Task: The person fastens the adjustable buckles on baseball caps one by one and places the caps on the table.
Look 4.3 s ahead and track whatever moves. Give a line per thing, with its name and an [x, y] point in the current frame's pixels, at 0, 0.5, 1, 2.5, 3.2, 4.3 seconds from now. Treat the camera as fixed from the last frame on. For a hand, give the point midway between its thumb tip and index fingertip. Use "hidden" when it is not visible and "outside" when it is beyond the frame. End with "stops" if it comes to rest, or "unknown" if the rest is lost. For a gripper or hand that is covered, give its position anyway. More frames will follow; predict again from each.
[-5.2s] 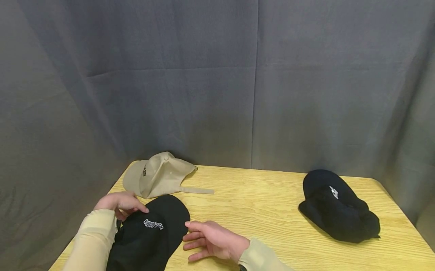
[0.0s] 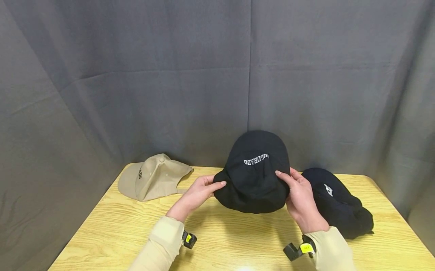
black cap with COLORADO lettering: [254, 173] [258, 177] [262, 184] [258, 184] [260, 173] [261, 165]
left hand: [228, 181] [231, 183] [234, 191] [243, 200] [237, 186] [240, 182]
right hand: [274, 167] [279, 170] [283, 174] [278, 181] [281, 187] [267, 188]

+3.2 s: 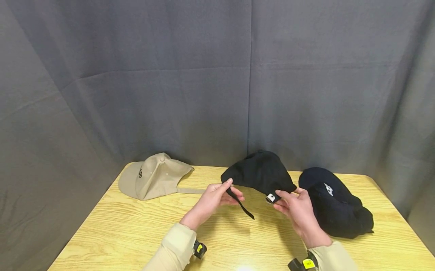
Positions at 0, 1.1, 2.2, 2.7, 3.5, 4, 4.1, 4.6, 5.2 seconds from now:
left hand: [238, 186] [241, 182] [242, 184] [241, 182] [238, 178] [245, 185] [247, 188] [250, 201] [249, 194]
right hand: [281, 186] [267, 188] [263, 193] [264, 195] [263, 190] [263, 187] stops

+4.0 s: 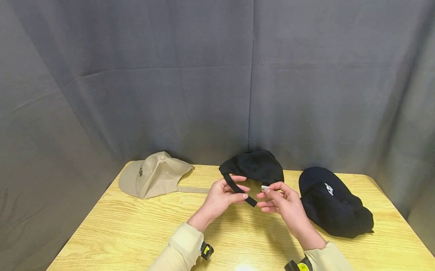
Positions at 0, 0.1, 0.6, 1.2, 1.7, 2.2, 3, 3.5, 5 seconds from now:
left hand: [246, 185] [247, 188] [251, 200] [250, 193] [248, 185] [250, 184] [249, 186] [250, 189] [251, 191]

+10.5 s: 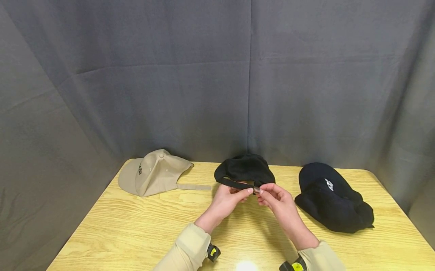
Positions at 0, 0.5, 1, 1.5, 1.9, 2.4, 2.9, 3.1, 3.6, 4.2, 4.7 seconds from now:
left hand: [250, 186] [248, 183] [240, 176] [233, 173] [229, 170] [230, 171] stops
right hand: [257, 188] [258, 188] [260, 186] [264, 185] [266, 184] [267, 184] stops

